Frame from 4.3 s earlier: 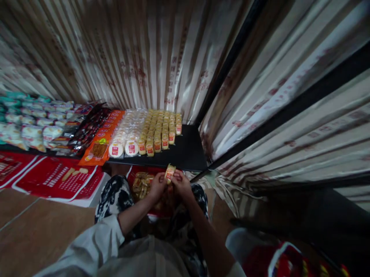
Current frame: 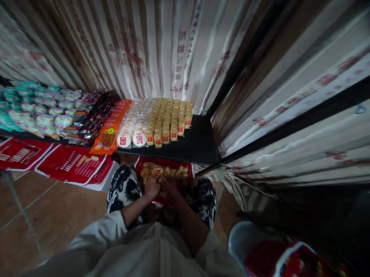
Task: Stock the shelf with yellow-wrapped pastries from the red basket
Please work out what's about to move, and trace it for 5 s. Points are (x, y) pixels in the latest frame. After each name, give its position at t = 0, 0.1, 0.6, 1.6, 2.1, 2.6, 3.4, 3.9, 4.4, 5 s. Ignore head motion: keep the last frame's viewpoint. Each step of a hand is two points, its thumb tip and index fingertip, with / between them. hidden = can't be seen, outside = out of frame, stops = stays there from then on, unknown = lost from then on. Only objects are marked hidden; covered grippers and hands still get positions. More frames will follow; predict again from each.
yellow-wrapped pastry: hidden (163, 178) (173, 171) (193, 129) (190, 124) stops
left hand: (157, 183)/(161, 177) (158, 181)/(163, 176) (169, 174)/(170, 170) (194, 138)/(195, 132) (193, 133)/(191, 128) (192, 134)/(190, 128) unknown

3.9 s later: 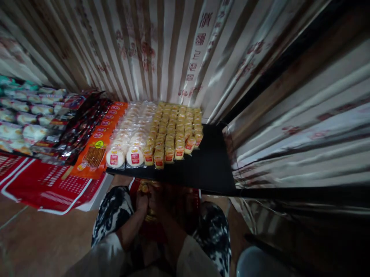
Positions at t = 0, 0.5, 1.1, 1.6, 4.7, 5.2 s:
yellow-wrapped pastry: hidden hidden (215, 179) (202, 150) stops
yellow-wrapped pastry: hidden hidden hidden hidden (183, 200) (196, 170)

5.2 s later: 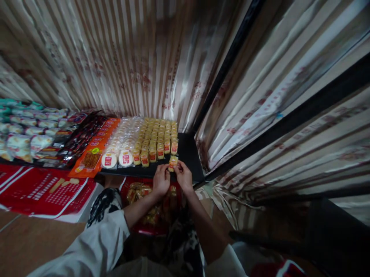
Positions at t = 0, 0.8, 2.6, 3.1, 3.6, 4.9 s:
yellow-wrapped pastry: (173, 163) (175, 146) (174, 148) (174, 148) (174, 148) hidden
yellow-wrapped pastry: hidden hidden hidden hidden (158, 196) (168, 152)
left hand: (167, 171)/(170, 165) (168, 162)/(170, 155) unknown
right hand: (175, 166)/(175, 161) (171, 154)/(170, 154) unknown

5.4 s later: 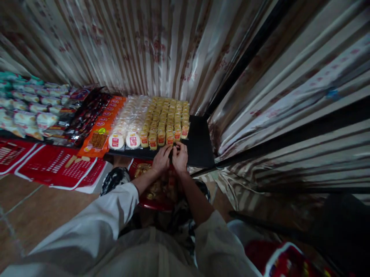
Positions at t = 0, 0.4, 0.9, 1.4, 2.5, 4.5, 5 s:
yellow-wrapped pastry: hidden hidden hidden (167, 179) (187, 137) stops
left hand: (167, 158)/(172, 148) (167, 182)/(169, 181) unknown
right hand: (176, 148)/(175, 144) (172, 177)/(171, 175) (173, 183)/(172, 179) (169, 179)/(169, 174) (189, 141)/(192, 135) (167, 185)/(163, 186) (167, 186)/(162, 182)

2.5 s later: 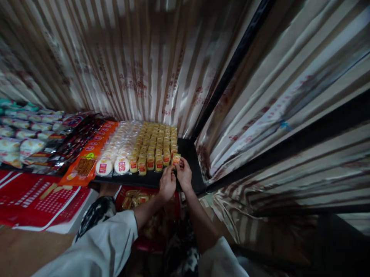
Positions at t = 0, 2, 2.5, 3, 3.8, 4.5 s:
yellow-wrapped pastry: hidden hidden hidden (153, 206) (169, 166) (168, 164)
left hand: (172, 174)/(175, 167) (153, 215)/(155, 213) unknown
right hand: (177, 164)/(180, 158) (157, 216)/(152, 217) (157, 217)/(152, 212) (158, 215)/(154, 208) (169, 174)/(169, 171) (171, 171)/(170, 168)

